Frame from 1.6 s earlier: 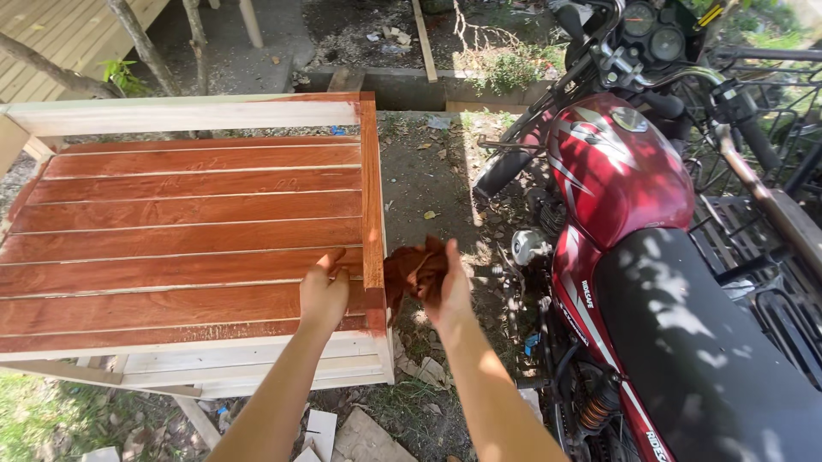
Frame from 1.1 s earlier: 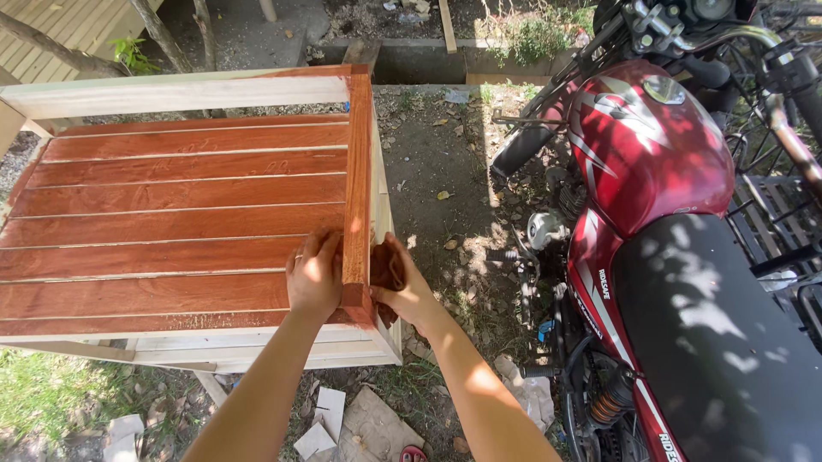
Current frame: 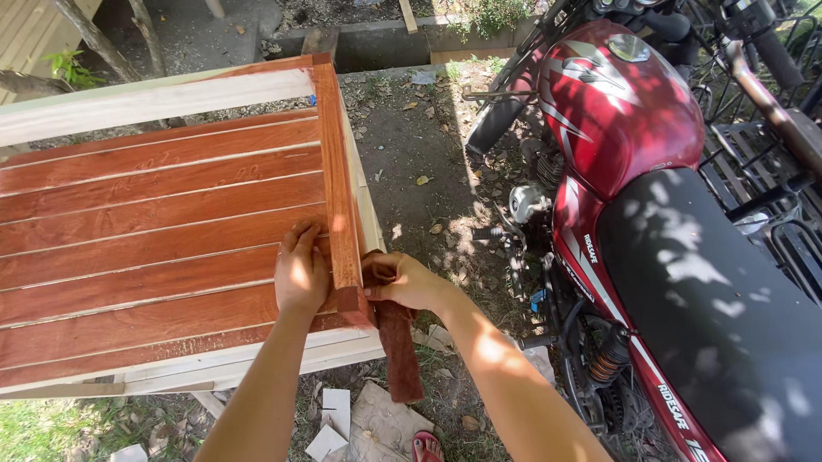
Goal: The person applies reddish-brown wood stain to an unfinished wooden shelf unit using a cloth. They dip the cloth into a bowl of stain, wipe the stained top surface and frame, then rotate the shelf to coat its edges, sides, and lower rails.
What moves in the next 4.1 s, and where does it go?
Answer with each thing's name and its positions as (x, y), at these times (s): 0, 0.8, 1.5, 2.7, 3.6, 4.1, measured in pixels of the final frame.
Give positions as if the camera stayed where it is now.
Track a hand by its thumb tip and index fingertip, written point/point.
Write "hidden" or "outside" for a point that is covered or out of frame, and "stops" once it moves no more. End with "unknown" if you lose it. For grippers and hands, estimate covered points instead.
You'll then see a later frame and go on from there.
brown stain-soaked cloth: (392, 321) (368, 204) (361, 173) (394, 180) (364, 156) (365, 230)
left hand: (313, 247)/(317, 225) (319, 177)/(305, 156) (326, 163)/(311, 150) (309, 162)/(297, 154) stops
right hand: (360, 301)/(351, 276) (353, 210)/(364, 188) (342, 168)/(357, 162) (384, 152)/(397, 151) (338, 144)/(360, 140) (347, 228)/(343, 219)

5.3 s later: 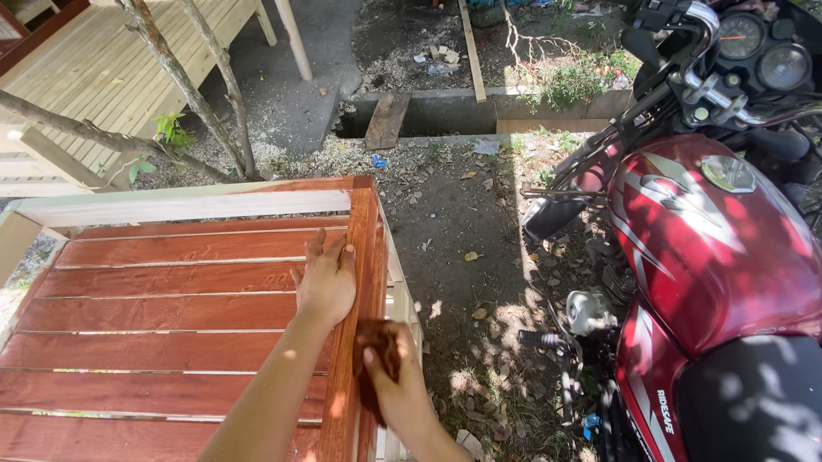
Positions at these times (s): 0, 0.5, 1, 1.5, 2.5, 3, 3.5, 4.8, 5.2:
brown stain-soaked cloth: (376, 359) (389, 194) (392, 226) (402, 350) outside outside outside outside outside
left hand: (347, 249)/(344, 238) (349, 256)/(346, 248) (360, 246)/(354, 238) (358, 275)/(373, 289) outside outside outside outside outside
right hand: (365, 355)/(368, 340) (387, 181)/(393, 186) (388, 204)/(392, 194) (403, 344)/(406, 331) outside outside unknown

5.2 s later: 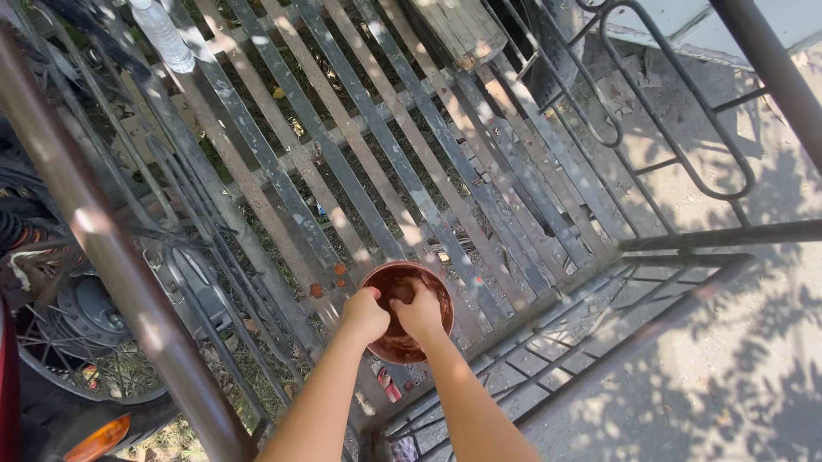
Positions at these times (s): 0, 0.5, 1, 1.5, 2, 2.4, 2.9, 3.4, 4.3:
brown stain-soaked cloth: (403, 295) (396, 304) (408, 304) (424, 303) (404, 303) (402, 302) (412, 309) stops
left hand: (379, 312)/(377, 289) (393, 307)/(379, 298) (391, 323)/(391, 273) (397, 306)/(391, 274) (389, 317)/(386, 283) (373, 270)/(388, 274) (396, 273)/(390, 275) (396, 271)/(377, 284) (401, 279)/(413, 284)
right hand: (390, 298)/(402, 271) (379, 302)/(380, 296) (421, 314)/(424, 300) (453, 314)/(446, 289) (421, 271)/(393, 284) (424, 276)/(408, 282) (430, 281)/(413, 284) (409, 276)/(411, 275) (405, 296)/(414, 294)

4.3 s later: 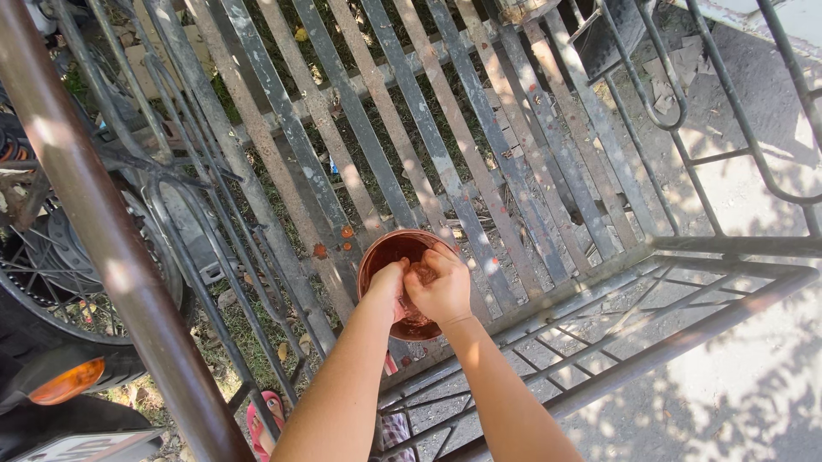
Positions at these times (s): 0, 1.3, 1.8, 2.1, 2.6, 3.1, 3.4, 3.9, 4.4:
brown stain-soaked cloth: (416, 282) (423, 289) (416, 288) (417, 290) (414, 294) (414, 294) (411, 293) (428, 280) (448, 276)
left hand: (409, 252)/(421, 258) (420, 262)/(410, 261) (398, 248)/(406, 269) (402, 252)/(421, 265) (414, 264)/(431, 272) (421, 273)/(437, 273) (407, 258)/(421, 274) (419, 263)/(417, 251) (434, 266)/(429, 247)
right hand: (413, 270)/(423, 268) (440, 252)/(413, 257) (427, 266)/(433, 271) (427, 272)/(441, 277) (416, 282)/(430, 285) (415, 290)/(428, 286) (409, 271)/(426, 270) (425, 288)/(437, 260) (446, 282)/(472, 268)

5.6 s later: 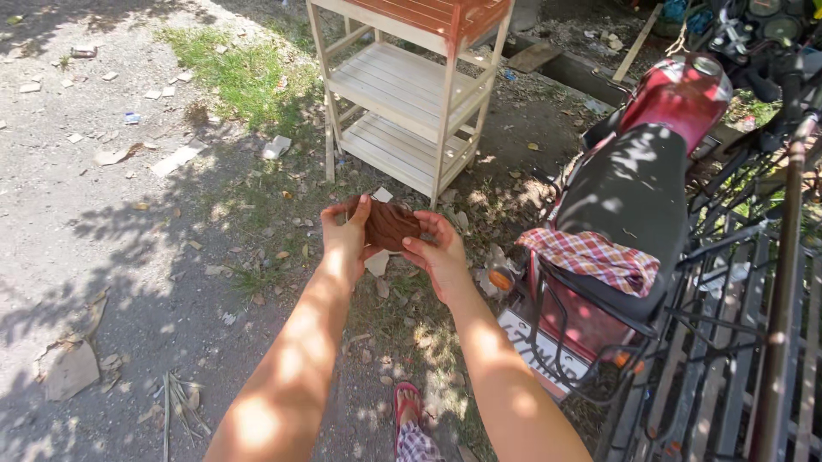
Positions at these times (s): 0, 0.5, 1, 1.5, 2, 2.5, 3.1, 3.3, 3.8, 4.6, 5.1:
brown stain-soaked cloth: (388, 226) (386, 157) (364, 129) (377, 107) (396, 72) (416, 51) (434, 27) (429, 57) (421, 69) (355, 17) (490, 112)
left hand: (364, 199)/(348, 207) (361, 136)/(361, 141) (370, 95)/(366, 91) (349, 73)/(337, 72) (356, 18)/(356, 45) (395, 18)/(393, 9) outside/(414, 2) (416, 31)/(410, 37) (400, 60)/(405, 50) (340, 22)/(344, 17) (381, 68)/(385, 58)
right hand: (407, 239)/(415, 215) (411, 154)/(415, 166) (379, 111)/(380, 110) (412, 70)/(414, 88) (438, 51)/(443, 52) (454, 38)/(463, 19) (467, 45)/(480, 40) (459, 67)/(471, 68) (427, 57)/(465, 69) (330, 21)/(338, 13) (482, 122)/(499, 100)

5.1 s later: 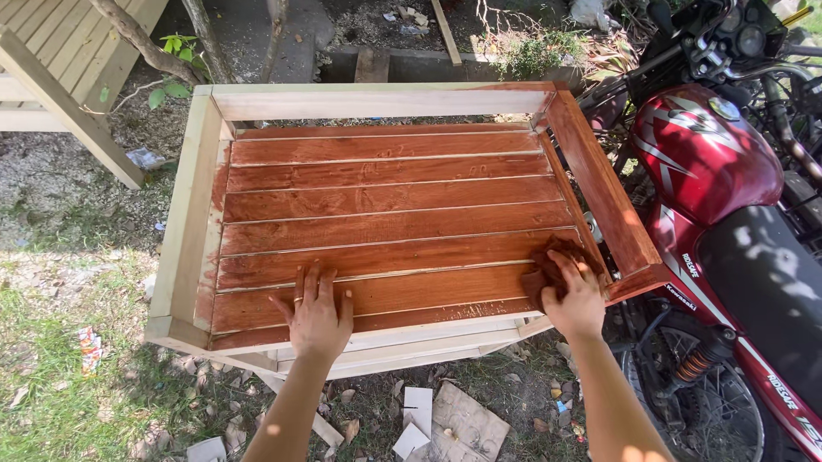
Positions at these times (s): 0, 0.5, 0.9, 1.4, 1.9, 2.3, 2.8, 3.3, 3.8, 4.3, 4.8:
brown stain-soaked cloth: (552, 269) (339, 297) (546, 306) (478, 312) (427, 316) (487, 314) (528, 306) (392, 317) (479, 278) (544, 269) (540, 271)
left hand: (346, 292)/(329, 267) (302, 289)/(301, 265) (343, 295)/(323, 271) (369, 287)/(364, 265) (380, 296)/(383, 274) (393, 299)/(394, 276) (385, 297)/(387, 277) (372, 283)/(378, 266) (422, 271)/(426, 255) (450, 293)/(446, 261) (449, 298)/(444, 269)
right hand: (550, 287)/(555, 250) (316, 349)/(306, 309) (529, 330)/(536, 300) (478, 344)/(475, 319) (416, 348)/(405, 327) (468, 342)/(469, 312) (527, 339)/(529, 305) (403, 339)/(387, 304) (483, 288)/(522, 250) (538, 292)/(538, 278) (537, 288)/(543, 276)

